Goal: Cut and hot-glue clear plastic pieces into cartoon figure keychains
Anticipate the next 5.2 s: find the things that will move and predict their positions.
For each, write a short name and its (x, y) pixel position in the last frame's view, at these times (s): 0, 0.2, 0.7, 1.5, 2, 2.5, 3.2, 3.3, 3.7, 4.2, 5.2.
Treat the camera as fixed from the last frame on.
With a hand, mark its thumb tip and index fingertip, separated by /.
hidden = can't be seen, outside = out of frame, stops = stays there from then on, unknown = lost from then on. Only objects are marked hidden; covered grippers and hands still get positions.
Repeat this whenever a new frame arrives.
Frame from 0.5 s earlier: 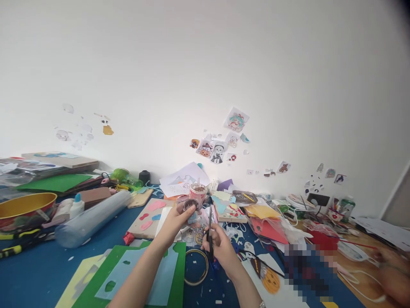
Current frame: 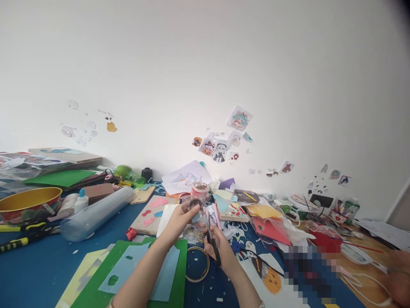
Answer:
clear plastic piece with cartoon figure: (195, 207) (195, 207) (194, 206) (197, 210) (199, 211) (200, 214) (202, 215) (203, 215) (206, 217) (215, 236) (222, 229)
black-handled scissors: (212, 236) (211, 238) (210, 238) (213, 236) (215, 238) (214, 237) (215, 236) (216, 237) (220, 234) (235, 228) (242, 226)
left hand: (203, 205)/(202, 205) (202, 204)/(201, 205) (200, 203)/(199, 204) (204, 208)/(202, 209) (205, 208)/(204, 209) (207, 210)/(206, 211) (208, 212)/(208, 212) (210, 213)/(209, 214) (210, 213)/(211, 216) (218, 224)/(222, 233) (225, 227)/(226, 229)

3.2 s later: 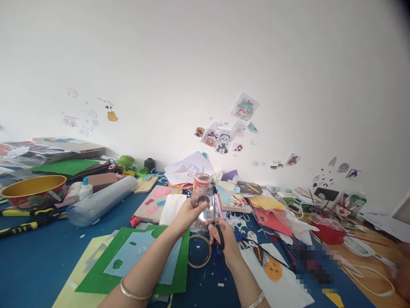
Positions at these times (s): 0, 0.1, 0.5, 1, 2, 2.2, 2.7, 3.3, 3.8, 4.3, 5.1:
clear plastic piece with cartoon figure: (204, 204) (205, 205) (208, 207) (217, 225) (224, 218) (213, 213) (199, 199) (201, 200) (199, 200) (200, 202) (201, 203)
black-handled scissors: (217, 226) (217, 226) (222, 224) (237, 218) (244, 217) (236, 219) (220, 225) stops
left hand: (210, 202)/(210, 202) (212, 203)/(211, 204) (212, 203)/(213, 206) (220, 214)/(223, 223) (228, 217)/(228, 219) (219, 209)/(216, 214) (206, 196)/(202, 194) (207, 198)/(203, 194) (206, 197)/(201, 193) (207, 198)/(203, 194) (208, 200)/(204, 197)
right hand: (207, 223)/(208, 224) (208, 222)/(209, 224) (216, 219)/(211, 219) (225, 215)/(230, 211) (234, 212)/(239, 210) (225, 215)/(230, 211) (211, 222)/(210, 220) (204, 229)/(205, 224) (203, 228)/(208, 228) (205, 226)/(208, 225) (206, 225)/(210, 226)

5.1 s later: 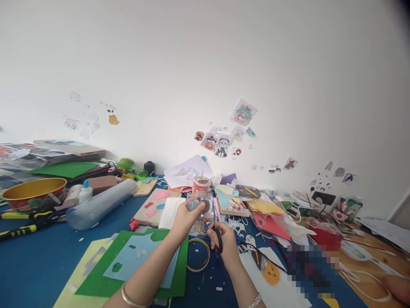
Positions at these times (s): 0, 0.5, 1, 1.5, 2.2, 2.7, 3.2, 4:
clear plastic piece with cartoon figure: (201, 206) (201, 206) (217, 226) (225, 236) (209, 218) (212, 209) (198, 196) (200, 198)
black-handled scissors: (216, 229) (220, 226) (237, 222) (241, 222) (230, 222) (226, 223) (222, 227) (214, 233)
left hand: (207, 203)/(203, 201) (208, 203)/(203, 201) (218, 222)/(225, 229) (221, 253)/(230, 255) (208, 204)/(204, 215) (221, 216)/(213, 220) (206, 200)/(202, 205) (208, 203)/(204, 208)
right hand: (205, 229)/(208, 230) (213, 222)/(211, 221) (226, 220)/(229, 214) (230, 226)/(230, 216) (219, 223)/(223, 218) (215, 221)/(219, 218) unknown

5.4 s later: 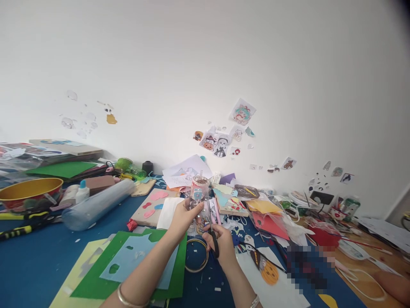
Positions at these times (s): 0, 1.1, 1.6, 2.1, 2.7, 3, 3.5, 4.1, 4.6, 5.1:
clear plastic piece with cartoon figure: (198, 198) (202, 202) (203, 204) (203, 204) (186, 193) (198, 202) (214, 219) (222, 225) stops
black-handled scissors: (213, 232) (214, 229) hidden hidden (188, 243) (190, 243) (196, 262) stops
left hand: (205, 203)/(199, 208) (210, 207)/(204, 212) (211, 208)/(204, 212) (211, 208)/(205, 211) (194, 196)/(190, 201) (201, 206)/(196, 199) (208, 229)/(210, 226) (217, 214)/(215, 222) (218, 213)/(212, 222) (217, 213)/(218, 208)

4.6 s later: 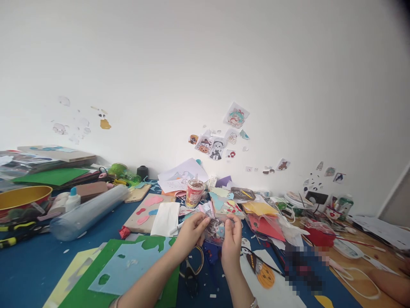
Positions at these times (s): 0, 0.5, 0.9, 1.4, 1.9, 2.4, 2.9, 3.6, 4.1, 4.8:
clear plastic piece with cartoon figure: (217, 229) (217, 230) (215, 230) (204, 221) (201, 219) (197, 230) (194, 237) (182, 201) (186, 206) (191, 214)
blue hot glue gun: (214, 251) (214, 251) (214, 251) (214, 251) (214, 251) (214, 251) (214, 251) (211, 245) (212, 236) (231, 215)
left hand: (212, 217)/(207, 226) (211, 217)/(212, 212) (210, 216)/(211, 213) (200, 208)/(197, 214) (197, 204)/(195, 209) (199, 210)/(197, 216) (200, 212)/(193, 223) (182, 197)/(183, 206) unknown
right hand: (229, 220)/(227, 216) (229, 221)/(226, 218) (228, 218)/(225, 216) (213, 221)/(208, 227) (208, 223)/(205, 227) (203, 228)/(200, 230) (205, 227)/(202, 231) (223, 246)/(211, 239) (221, 244)/(212, 233) (230, 216)/(229, 232)

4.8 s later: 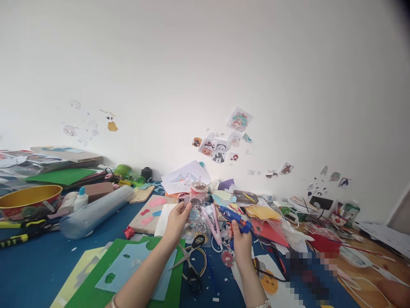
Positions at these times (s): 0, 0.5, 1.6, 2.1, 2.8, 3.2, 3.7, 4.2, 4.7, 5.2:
clear plastic piece with cartoon figure: (195, 216) (196, 216) (210, 219) (210, 218) (209, 218) (209, 217) (208, 215) (206, 214) (204, 213) (202, 211)
blue hot glue gun: (234, 218) (237, 218) (239, 224) (239, 223) (236, 225) (234, 227) (234, 228) (233, 229) (232, 230) (230, 232)
left hand: (193, 201)/(191, 211) (197, 203)/(193, 213) (208, 212)/(206, 220) (208, 212)/(210, 215) (206, 212)/(207, 217) (206, 211)/(208, 214) (205, 211)/(205, 215) (202, 209)/(200, 216) (200, 207)/(198, 214) (198, 206)/(196, 211)
right hand: (233, 219)/(233, 235) (239, 217)/(231, 224) (231, 225)/(227, 221) (231, 223)/(225, 219) (228, 224)/(228, 224) (226, 227)/(226, 228) (226, 228)/(227, 231) (224, 228)/(226, 230) (223, 229)/(224, 232) (221, 231)/(222, 233)

